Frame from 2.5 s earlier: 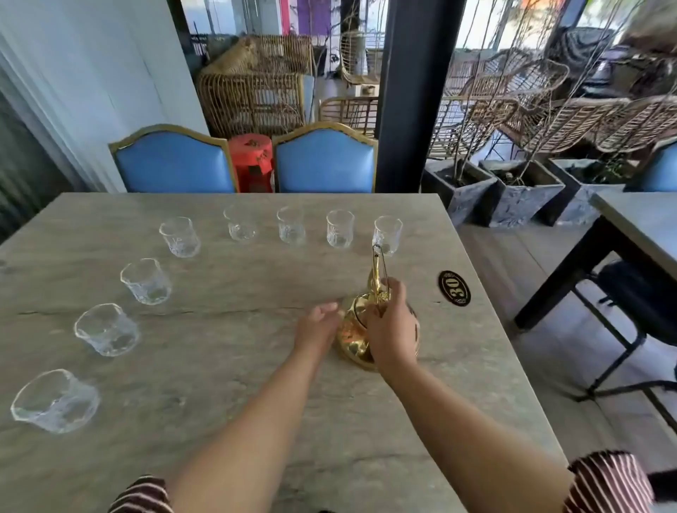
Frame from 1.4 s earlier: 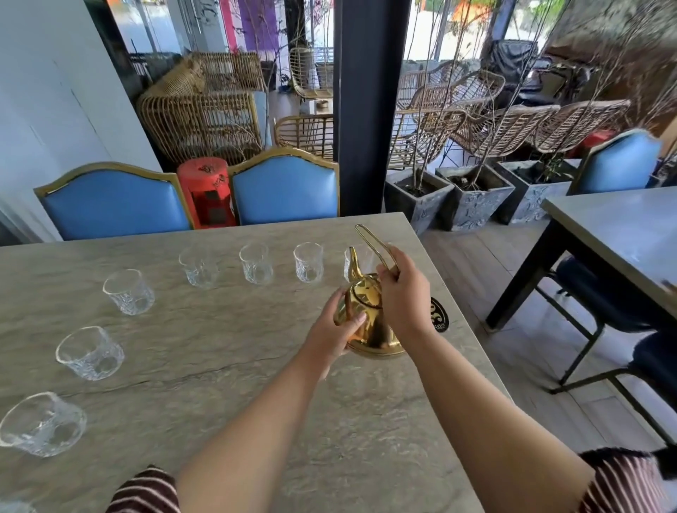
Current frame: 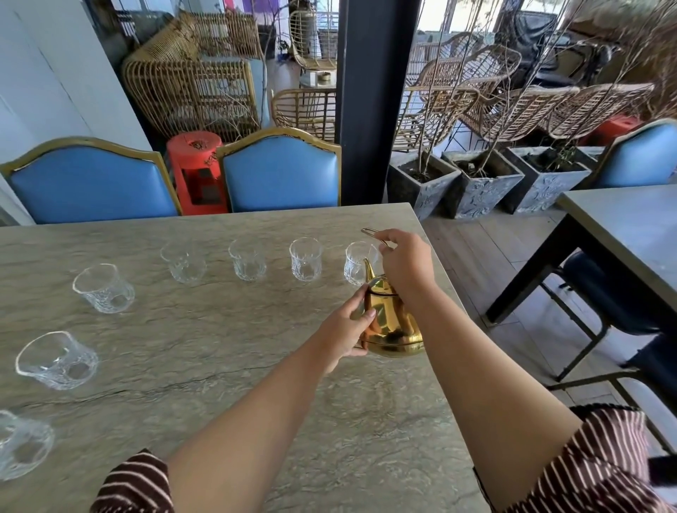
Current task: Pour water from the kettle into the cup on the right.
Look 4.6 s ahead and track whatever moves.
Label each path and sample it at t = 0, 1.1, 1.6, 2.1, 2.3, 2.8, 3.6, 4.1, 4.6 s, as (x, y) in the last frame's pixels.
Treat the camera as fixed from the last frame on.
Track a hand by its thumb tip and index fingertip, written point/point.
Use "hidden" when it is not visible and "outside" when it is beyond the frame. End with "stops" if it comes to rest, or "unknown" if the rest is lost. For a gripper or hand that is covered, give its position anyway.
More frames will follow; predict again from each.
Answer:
golden kettle: (389, 315) (395, 317) (394, 322) (358, 313) (341, 307) (330, 305) stops
left hand: (376, 310)/(367, 281) (378, 311)/(368, 282) (378, 319)/(359, 289) (343, 314)/(327, 279) (325, 309)/(313, 278) (314, 305)/(305, 280) stops
right hand: (389, 243)/(380, 231) (389, 241)/(380, 230) (398, 257)/(390, 242) (356, 248)/(349, 238) (332, 241)/(325, 231) (316, 232)/(311, 224) stops

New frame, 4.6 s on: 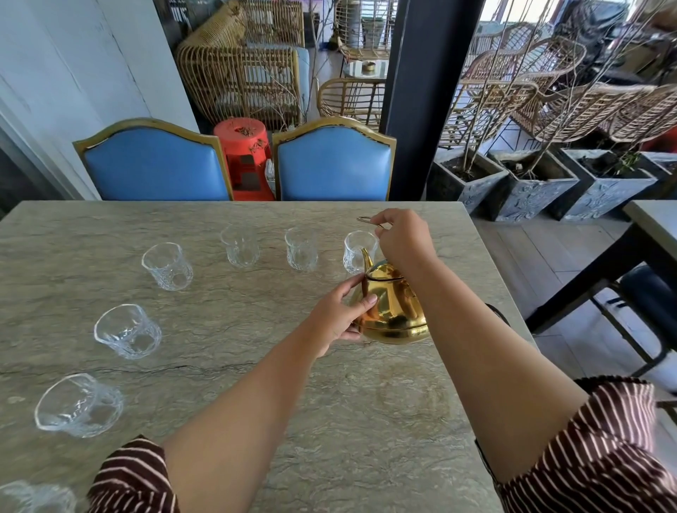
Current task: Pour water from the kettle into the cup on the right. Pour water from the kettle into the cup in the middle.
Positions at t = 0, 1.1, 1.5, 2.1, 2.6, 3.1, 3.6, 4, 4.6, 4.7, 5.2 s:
golden kettle: (392, 304) (366, 306) (327, 290) (327, 290) (325, 291) (326, 291) (322, 292) (313, 297) (261, 287) (258, 284) (260, 280)
left hand: (377, 299)/(365, 274) (368, 330)/(344, 271) (325, 313)/(308, 260) (322, 308)/(308, 259) (320, 308)/(303, 261) (320, 308)/(305, 262) (319, 313)/(306, 260) (314, 324)/(298, 265) (261, 310)/(241, 257) (256, 306)/(237, 254) (253, 299)/(235, 255)
right hand: (382, 226)/(375, 219) (364, 236)/(357, 224) (316, 219)/(308, 210) (313, 216)/(305, 211) (307, 215)/(303, 211) (309, 216)/(303, 210) (312, 221)/(306, 212) (310, 232)/(305, 220) (246, 216)/(238, 207) (240, 214)/(231, 206) (234, 212)/(226, 208)

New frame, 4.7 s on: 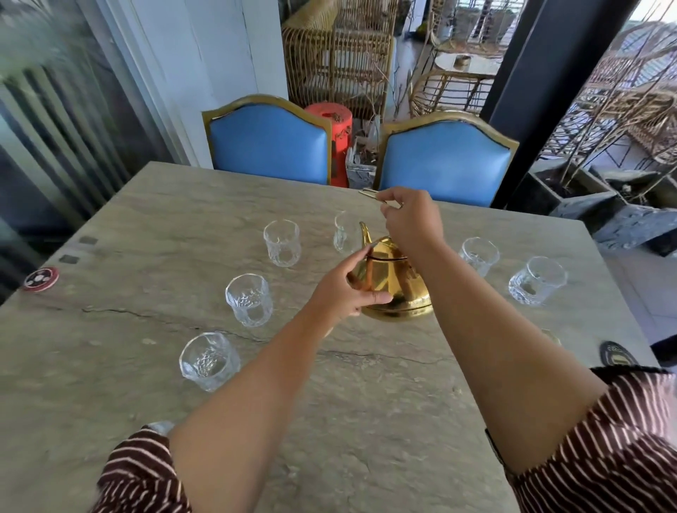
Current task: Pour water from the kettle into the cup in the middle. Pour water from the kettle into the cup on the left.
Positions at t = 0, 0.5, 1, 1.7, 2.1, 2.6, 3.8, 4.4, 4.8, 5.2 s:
golden kettle: (392, 278) (390, 275) (388, 275) (388, 274) (386, 274) (378, 282) (329, 280) stops
left hand: (392, 301)/(370, 244) (385, 293)/(364, 244) (384, 292)/(363, 244) (384, 290)/(362, 242) (383, 292)/(363, 243) (381, 308)/(359, 248) (329, 300)/(299, 251) stops
right hand: (388, 204)/(378, 194) (376, 200)/(366, 195) (375, 200)/(364, 194) (375, 198)/(362, 192) (374, 199)/(362, 193) (375, 212)/(368, 201) (296, 204)/(286, 204) stops

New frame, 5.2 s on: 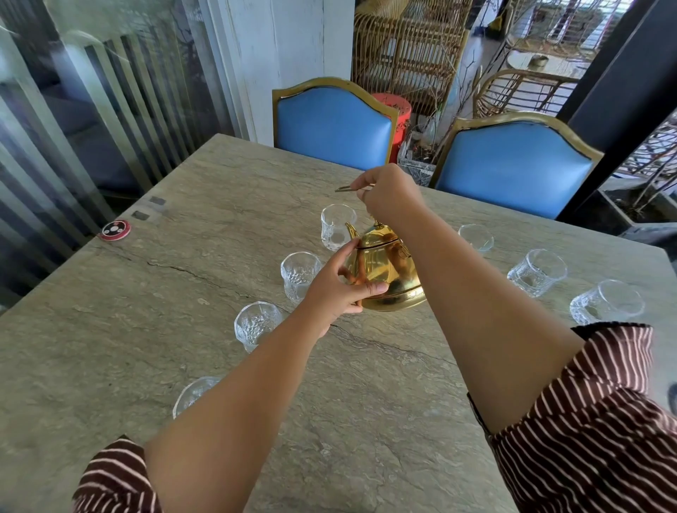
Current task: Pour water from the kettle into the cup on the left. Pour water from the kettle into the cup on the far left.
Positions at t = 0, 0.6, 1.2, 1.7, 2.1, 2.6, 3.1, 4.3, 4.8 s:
golden kettle: (386, 269) (384, 281) (373, 331) (368, 340) (366, 340) (365, 342) (362, 342) (358, 405) (338, 421)
left hand: (388, 289)/(360, 237) (392, 313)/(360, 249) (389, 359)/(346, 295) (383, 367)/(342, 304) (377, 367)/(339, 304) (374, 368)/(335, 305) (372, 370)/(333, 307) (376, 442)/(321, 359) (357, 456)/(302, 390)
right hand: (364, 187)/(351, 187) (377, 209)/(365, 200) (346, 250)/(330, 245) (328, 254)/(316, 251) (326, 253)/(312, 251) (322, 253)/(310, 251) (320, 251)/(306, 250) (328, 319)/(307, 308) (278, 321)/(259, 318)

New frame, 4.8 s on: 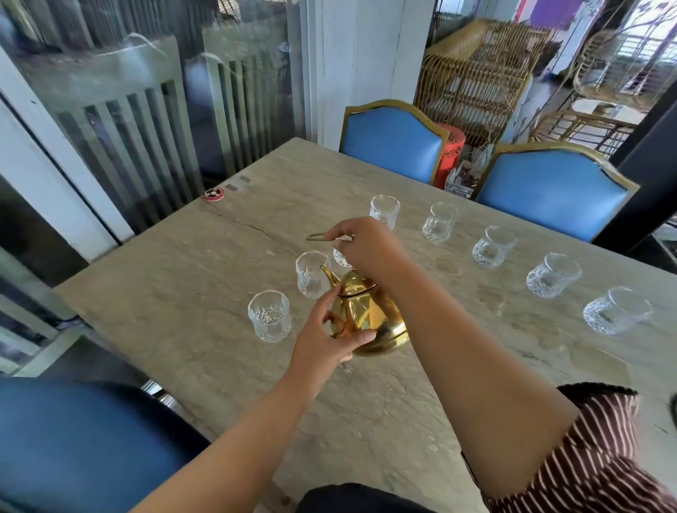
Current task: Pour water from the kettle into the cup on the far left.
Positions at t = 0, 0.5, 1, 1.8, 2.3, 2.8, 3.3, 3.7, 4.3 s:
golden kettle: (367, 312) (366, 313) (366, 311) (365, 317) (359, 354) (337, 374) (320, 373) (315, 375) (313, 374)
left hand: (376, 335)/(347, 283) (376, 333)/(344, 283) (374, 331)/(344, 282) (373, 345)/(342, 289) (366, 391)/(322, 316) (348, 411)/(309, 328) (327, 405)/(295, 328) (322, 410)/(289, 329) (315, 404)/(288, 326)
right hand: (337, 239)/(324, 237) (333, 238)/(324, 237) (332, 237)/(322, 237) (346, 249)/(337, 244) (354, 292)/(339, 280) (304, 295)/(290, 290) (278, 289)/(266, 287) (275, 289)/(261, 289) (267, 287)/(258, 286)

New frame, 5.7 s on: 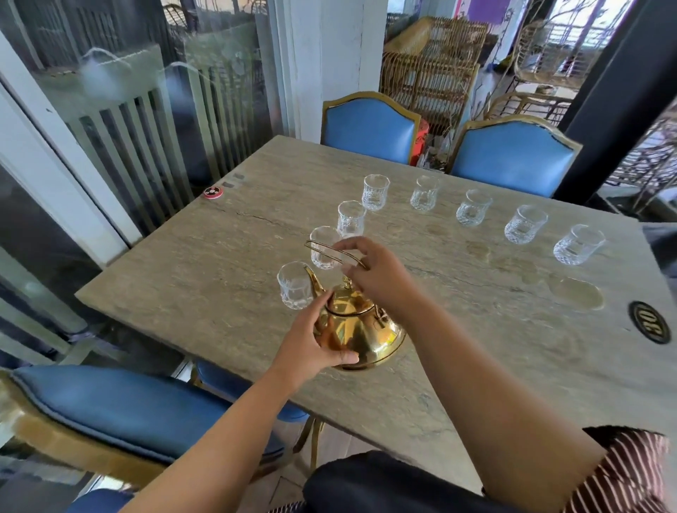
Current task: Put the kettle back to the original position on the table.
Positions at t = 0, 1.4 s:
golden kettle: (358, 325) (588, 338)
left hand: (362, 361)/(332, 288) (573, 342)/(557, 310)
right hand: (343, 265)/(334, 249) (611, 302)/(620, 311)

